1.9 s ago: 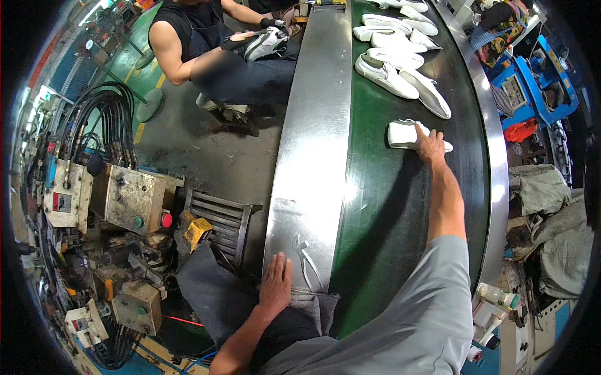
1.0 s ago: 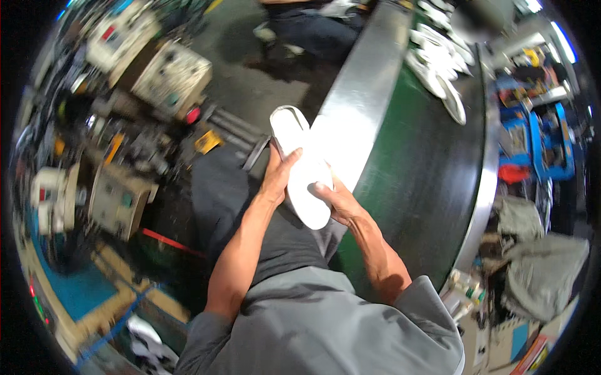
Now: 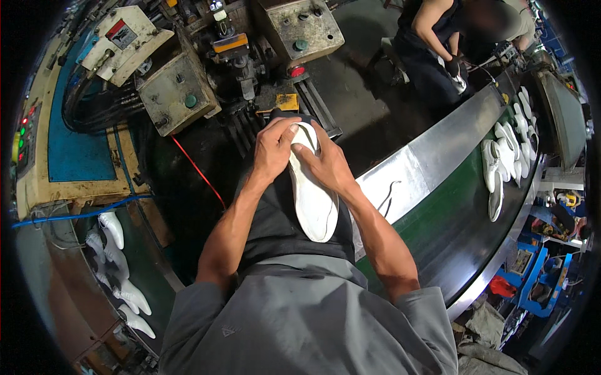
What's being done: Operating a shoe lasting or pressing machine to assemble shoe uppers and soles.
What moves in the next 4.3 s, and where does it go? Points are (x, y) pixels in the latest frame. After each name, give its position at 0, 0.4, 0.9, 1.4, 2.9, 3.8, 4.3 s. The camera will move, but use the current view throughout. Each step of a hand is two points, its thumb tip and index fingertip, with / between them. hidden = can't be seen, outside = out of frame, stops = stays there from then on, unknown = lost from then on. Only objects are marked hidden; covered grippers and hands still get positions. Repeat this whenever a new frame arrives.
white shoe on a last: (313, 183) (312, 190) (311, 160) (293, 54) outside stops
left hand: (292, 125)/(296, 118) (292, 136)/(296, 131) (285, 119)/(285, 119) (111, 94)/(99, 90) (104, 97)/(97, 98) (96, 101)/(92, 99) (101, 95)/(97, 93)
right hand: (300, 149)/(314, 122) (296, 152)/(305, 131) (315, 209)/(305, 179) (310, 126)/(299, 89) (204, 22)/outside (201, 43)/(193, 17) (270, 131)/(275, 115)

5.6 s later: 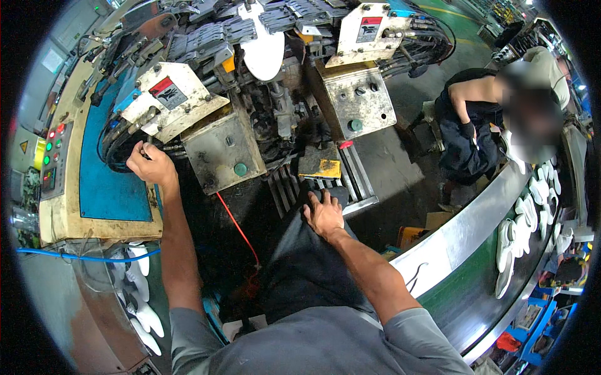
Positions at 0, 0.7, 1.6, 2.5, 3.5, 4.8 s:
white shoe on a last: (261, 45) (261, 45) (261, 45) (293, 138) (342, 280) (249, 308)
metal lasting pliers: (414, 277) (414, 277) (419, 271) (385, 251) (359, 249) (358, 275)
left hand: (146, 144)/(141, 142) (150, 142)/(144, 140) (216, 145)/(211, 127) (284, 135)/(264, 102) (333, 268)/(326, 237) (283, 276)/(262, 246)
right hand: (306, 208)/(311, 193) (382, 225)/(389, 214) (416, 262)/(413, 263) (371, 257)/(370, 254) (365, 245)/(370, 237) (370, 269)/(368, 259)

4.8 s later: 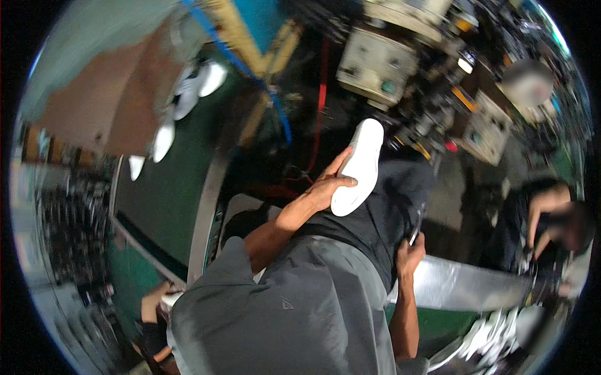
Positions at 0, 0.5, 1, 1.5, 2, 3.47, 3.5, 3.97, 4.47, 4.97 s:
white shoe on a last: (358, 167) (182, 163) (163, 188) (139, 185) stops
white shoe on a last: (445, 355) (445, 355) (445, 355) (445, 355) (445, 355) (439, 344) (437, 344) (456, 305) (432, 217) (434, 232)
metal lasting pliers: (416, 230) (421, 218) (440, 217) (437, 242) (427, 280) stops
left hand: (352, 186)/(351, 149) (195, 195)/(190, 168) (185, 200)/(174, 183) (315, 154)/(319, 144) (405, 249)/(412, 247) (408, 243)/(411, 242) (408, 243)/(411, 242) (438, 272)/(454, 252) (430, 180)/(433, 166) (434, 182)/(440, 174)
right hand: (406, 242)/(411, 233) (414, 229)/(414, 226) (431, 225)/(430, 227) (425, 244)/(424, 248) (409, 279)/(414, 283) (415, 339)/(425, 349) (412, 338)/(422, 348) (428, 300)/(433, 296) (423, 229)/(416, 214) (449, 205)/(453, 193)

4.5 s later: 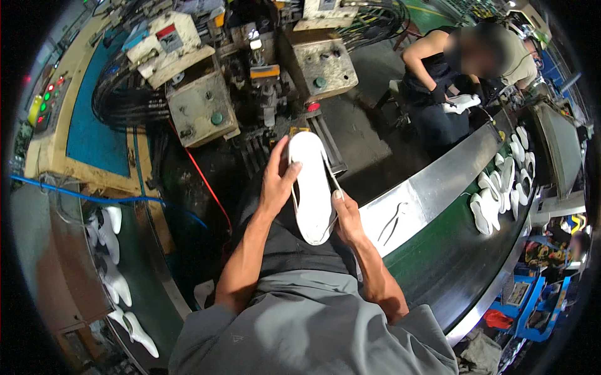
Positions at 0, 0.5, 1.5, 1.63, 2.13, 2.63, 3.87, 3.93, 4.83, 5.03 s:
white shoe on a last: (312, 187) (320, 198) (304, 200) (307, 211) (302, 203) (310, 201) (288, 184) stops
metal lasting pliers: (393, 222) (393, 222) (393, 222) (393, 222) (393, 222) (393, 222) (320, 177) (309, 179) (311, 175) (302, 163)
left hand: (296, 157)/(294, 144) (299, 157)/(302, 145) (288, 153)/(288, 147) (306, 164)/(308, 145) (298, 163)/(300, 145) (300, 170)/(295, 149) (294, 192)/(271, 181) (294, 193)/(271, 181) (290, 179)/(270, 179) (291, 183)/(272, 179)
right hand: (334, 193)/(323, 187) (330, 159)/(327, 147) (309, 161)/(309, 142) (318, 172)/(320, 149) (305, 168)/(306, 147) (313, 200)/(316, 183) (328, 187)/(337, 195) (320, 186)/(330, 189) (320, 182)/(330, 182) (305, 170)/(314, 168)

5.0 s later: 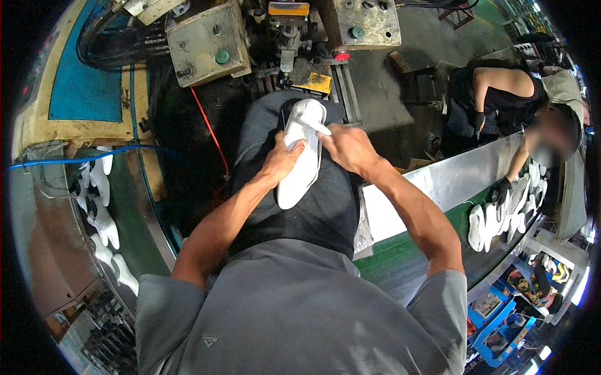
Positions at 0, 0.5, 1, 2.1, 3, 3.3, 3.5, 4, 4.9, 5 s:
white shoe on a last: (301, 154) (295, 159) (289, 164) (307, 161) (311, 158) (307, 161) (313, 163) (311, 162) (304, 165) (307, 161)
metal lasting pliers: (319, 128) (316, 143) (307, 173) (310, 183) (319, 175) (333, 163) (331, 157) (334, 160) (333, 147) (339, 136)
left hand: (302, 144)/(281, 132) (299, 172)/(280, 140) (284, 201)/(270, 158) (299, 193)/(282, 160) (298, 180)/(289, 152) (309, 172)/(295, 147) (314, 167)/(302, 137) (311, 161)/(302, 134) (309, 167)/(301, 136) (310, 161)/(302, 132)
right hand: (321, 137)/(332, 136) (320, 154)/(336, 162) (311, 181)/(327, 187) (324, 190)/(334, 181) (317, 182)/(326, 175) (342, 175)/(350, 174) (340, 168)/(347, 162) (335, 170)/(347, 174) (344, 162)/(349, 153) (343, 151)/(349, 142)

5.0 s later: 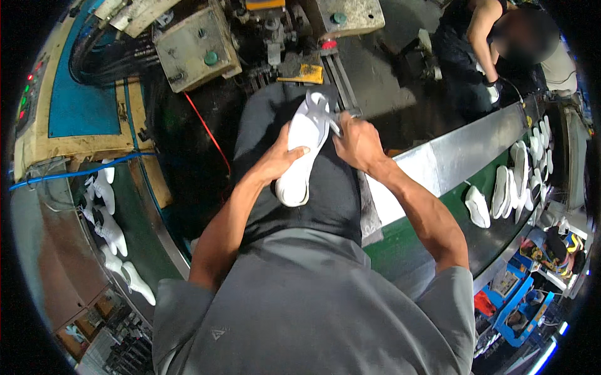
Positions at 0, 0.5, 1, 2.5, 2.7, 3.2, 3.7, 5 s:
white shoe on a last: (303, 150) (310, 152) (329, 160) outside outside outside outside outside
metal lasting pliers: (331, 120) (382, 180) hidden (376, 193) stops
left hand: (307, 150)/(296, 123) (314, 155)/(308, 124) (309, 128)/(313, 100) (267, 111)/(267, 103) (264, 112)/(263, 104) (294, 89)/(296, 79) (268, 112)/(261, 97) (258, 109)/(253, 100)
right hand: (339, 136)/(343, 127) (376, 189)/(385, 187) (351, 193)/(335, 152) (262, 6)/outside (265, 3)/outside (255, 23)/outside (286, 49)/(298, 29) (278, 24)/outside

